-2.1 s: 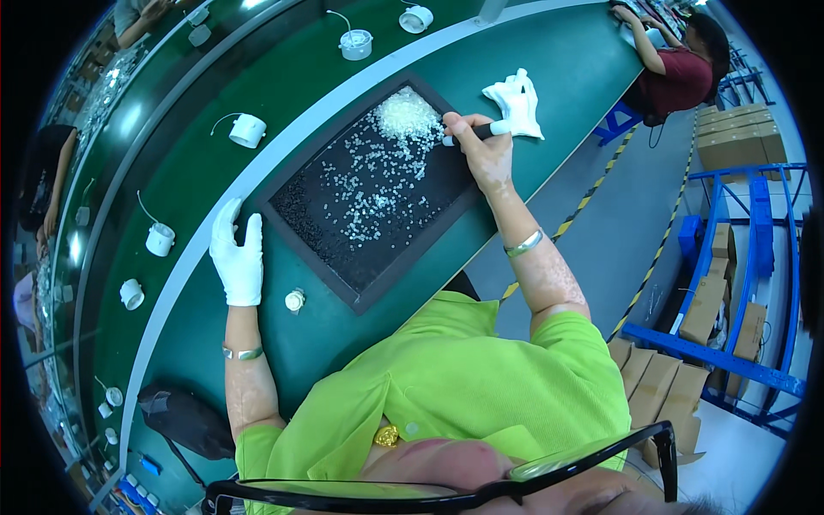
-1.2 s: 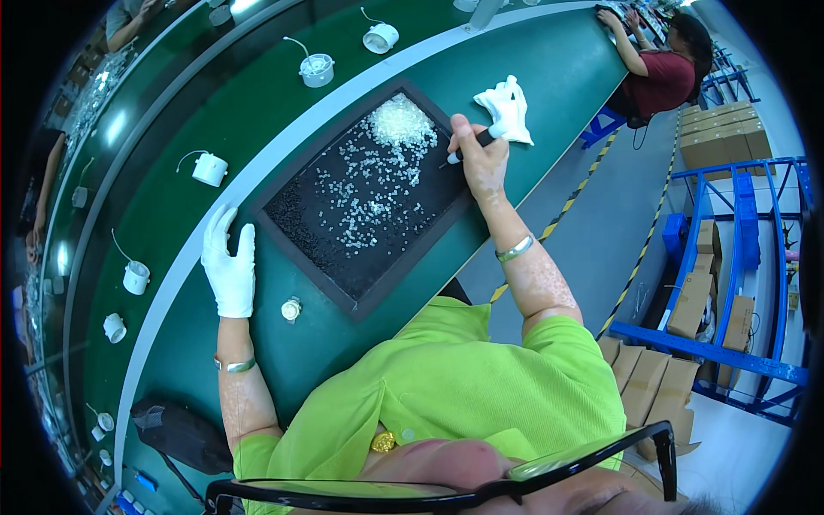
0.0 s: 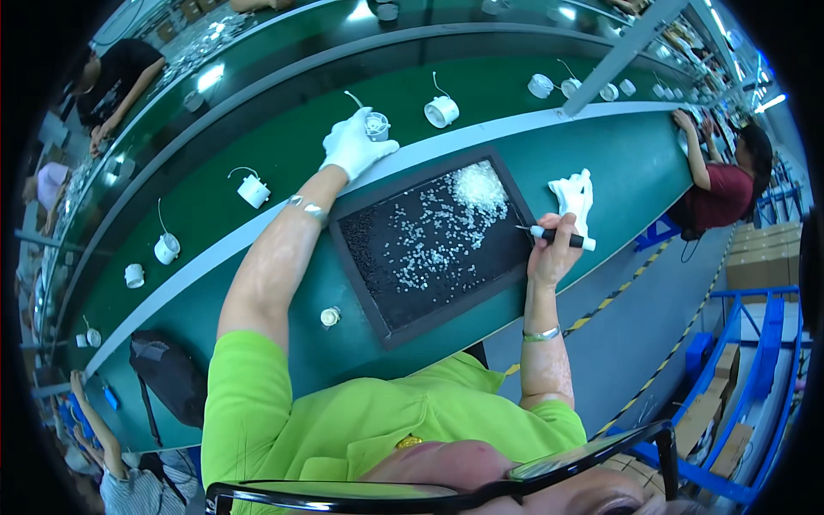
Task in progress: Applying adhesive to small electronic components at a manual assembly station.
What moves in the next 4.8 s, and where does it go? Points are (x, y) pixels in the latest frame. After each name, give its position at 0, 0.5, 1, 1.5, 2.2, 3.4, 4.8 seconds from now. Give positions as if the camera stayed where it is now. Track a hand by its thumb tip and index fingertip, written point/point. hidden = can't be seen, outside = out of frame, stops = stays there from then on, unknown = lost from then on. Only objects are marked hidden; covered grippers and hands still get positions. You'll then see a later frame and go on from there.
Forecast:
black and white screwdriver-like tool: (561, 237) (563, 232) (464, 223) (379, 270) (346, 284) (474, 261) (535, 230)
white round housing with wire: (375, 126) (300, 238) (308, 335) (312, 331) (312, 328) (259, 244) (170, 243)
left hand: (390, 145)/(366, 112) (335, 229)/(311, 186) (338, 329)/(322, 289) (348, 325)/(332, 289) (347, 317)/(334, 302) (277, 247)/(245, 212) (312, 219)/(291, 195)
right hand: (573, 216)/(549, 227) (581, 211)/(553, 220) (498, 186)/(458, 219) (415, 218)/(369, 274) (349, 250)/(341, 281) (497, 239)/(453, 253) (522, 207)/(518, 221)

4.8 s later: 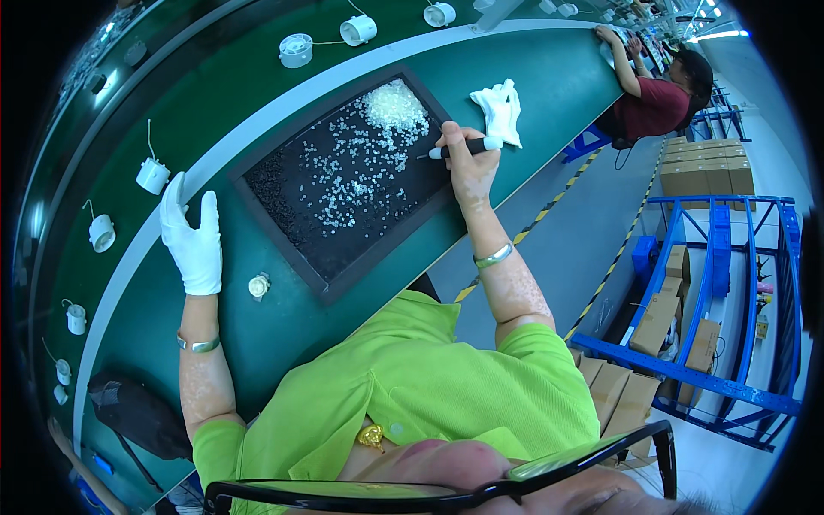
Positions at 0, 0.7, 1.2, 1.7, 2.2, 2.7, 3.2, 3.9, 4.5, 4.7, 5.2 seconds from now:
black and white screwdriver-like tool: (463, 148) (462, 148) (485, 152) (487, 145) (318, 193) (308, 195) (290, 212) (280, 227) (283, 267) (275, 245) (485, 139)
white round housing with wire: (296, 50) (296, 50) (247, 77) (238, 231) (274, 263) (269, 269) (259, 278) (262, 277) (258, 275) (266, 272) (110, 221)
left hand: (209, 194)/(181, 175) (215, 189)/(188, 169) (268, 90)/(235, 63) (265, 240)/(237, 197) (294, 274)/(273, 237) (295, 283)/(269, 242) (284, 273)/(265, 254) (287, 269)/(268, 246) (286, 275)/(268, 259) (286, 275)/(270, 257) (112, 209)/(90, 215)
right hand: (444, 125)/(441, 142) (443, 129)/(441, 137) (493, 129)/(469, 141) (508, 121)/(472, 135) (342, 132)/(307, 200) (324, 135)/(298, 201) (293, 159)/(286, 216) (274, 193)/(281, 237) (242, 260)/(266, 272) (240, 253)/(262, 262) (506, 115)/(470, 132)

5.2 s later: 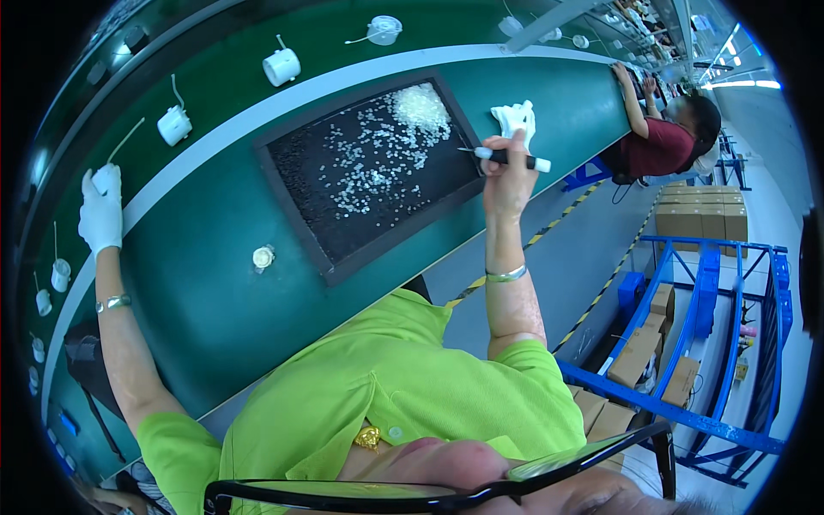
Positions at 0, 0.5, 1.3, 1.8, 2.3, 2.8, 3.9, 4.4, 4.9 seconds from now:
black and white screwdriver-like tool: (509, 158) (479, 150) (475, 153) (472, 150) (487, 147) (499, 154) (364, 174) (314, 183) (301, 200)
white round housing with wire: (106, 180) (71, 230) stops
white round housing with wire: (382, 30) (382, 30) (382, 30) (382, 30) (382, 30) (382, 30) (267, 250) stops
left hand: (110, 168)/(87, 170) (217, 174)/(190, 153) unknown
right hand: (533, 138)/(495, 149) (469, 125)/(458, 143) (456, 132)/(453, 139) (453, 130)/(449, 138) (497, 120)/(474, 138) (513, 131)/(488, 143) (400, 121)/(350, 174) (346, 121)/(311, 185) (309, 163)/(292, 211)

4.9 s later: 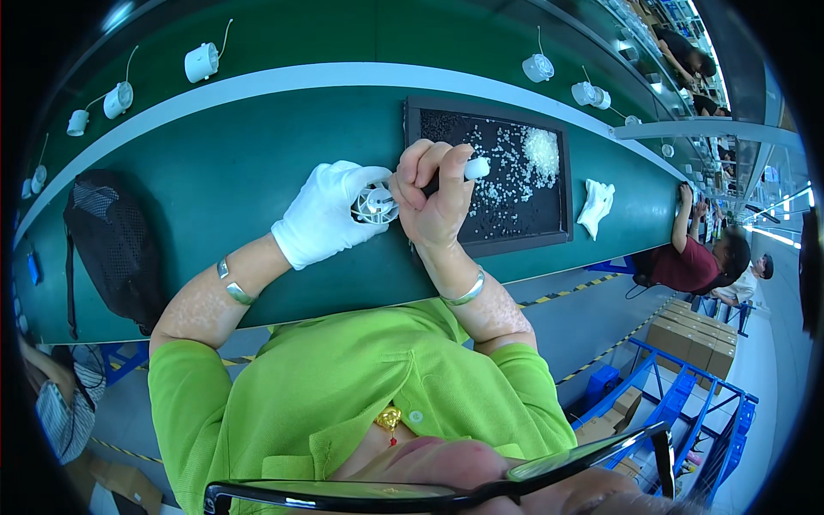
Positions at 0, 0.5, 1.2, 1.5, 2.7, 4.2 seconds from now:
black and white screwdriver-like tool: (444, 176) (436, 179) (397, 182) (563, 204) (567, 215) (450, 171)
white round housing with wire: (375, 203) (379, 199) (379, 202) (380, 104) (141, 71) (141, 71)
white round housing with wire: (537, 67) (537, 67) (537, 67) (537, 67) (447, 37) (377, 212)
left hand: (381, 217)/(385, 179) (384, 215)/(387, 179) (374, 218)/(372, 192) (365, 109)/(362, 60) (450, 52)/(434, 19) (380, 238)/(379, 184)
right hand: (474, 149)/(425, 181) (438, 151)/(416, 185) (369, 158)/(377, 189) (608, 202)/(546, 194) (566, 190)/(554, 197) (475, 141)/(435, 172)

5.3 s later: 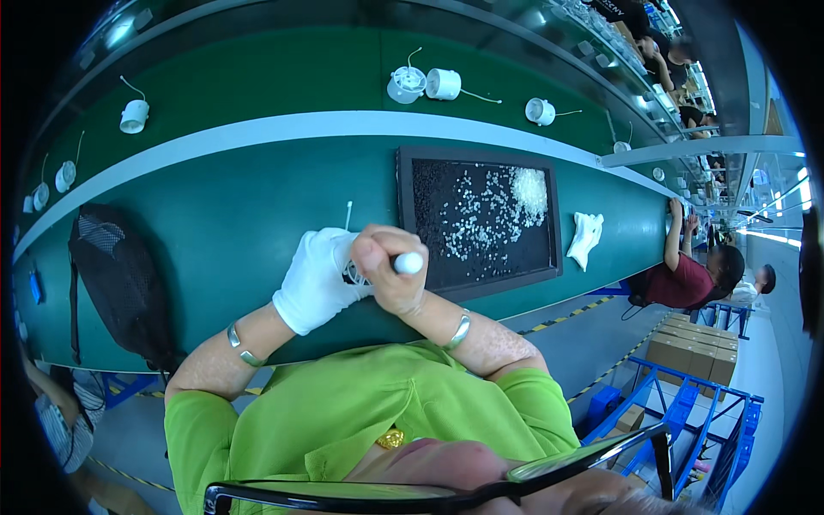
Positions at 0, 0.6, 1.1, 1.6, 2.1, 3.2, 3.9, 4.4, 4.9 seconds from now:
black and white screwdriver-like tool: (393, 264) (549, 233) (562, 263) (551, 248) (554, 252) (564, 254) (456, 232) (431, 231) (408, 267)
white round housing with wire: (357, 265) (289, 120) (127, 114) stops
white round housing with wire: (406, 85) (406, 85) (406, 85) (367, 71) (345, 71) (401, 254) (382, 268) (374, 263) (365, 270)
left hand: (374, 278)/(358, 263) (320, 128)/(299, 97) (339, 84)/(310, 38) (344, 72)/(314, 47) (333, 73)/(299, 53) (361, 268)/(351, 212) (377, 279)/(381, 237) (383, 266)/(383, 234) (381, 272)/(375, 259)
right hand: (361, 240)/(369, 268) (597, 226)/(538, 222) (565, 236)/(548, 246) (547, 224)/(536, 231) (547, 225)/(538, 235) (568, 227)/(553, 240) (485, 203)/(441, 231) (448, 201)/(418, 229) (373, 251)/(379, 266)

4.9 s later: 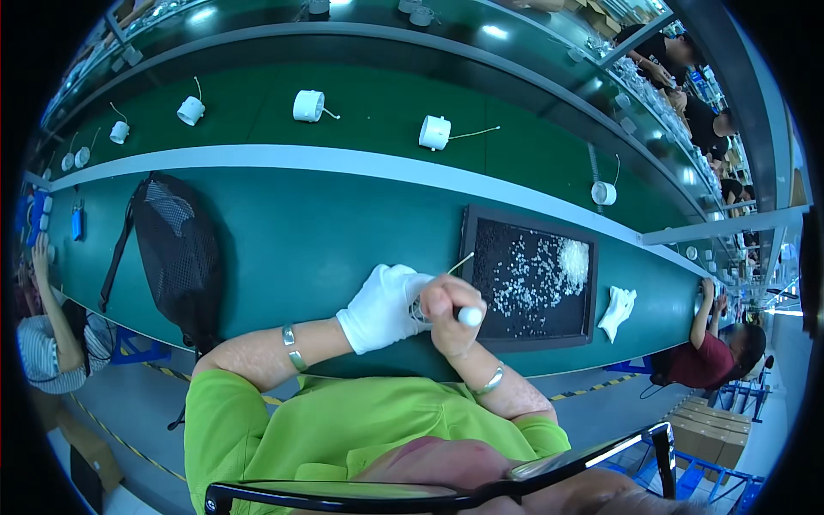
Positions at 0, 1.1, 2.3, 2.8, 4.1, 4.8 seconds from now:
black and white screwdriver-like tool: (457, 313) (559, 308) (595, 305) (594, 304) (604, 311) (610, 317)
white round housing with wire: (422, 306) (452, 298) (517, 158) stops
left hand: (428, 314)/(426, 301) (431, 321)/(452, 277) (428, 218)/(422, 181) (425, 220)/(424, 189) (423, 222)/(427, 194) (425, 223)/(428, 195)
right hand: (429, 292)/(430, 307) (570, 285)/(545, 311) (597, 285)/(585, 289) (593, 285)/(582, 288) (617, 299)/(600, 299) (627, 309)/(611, 304)

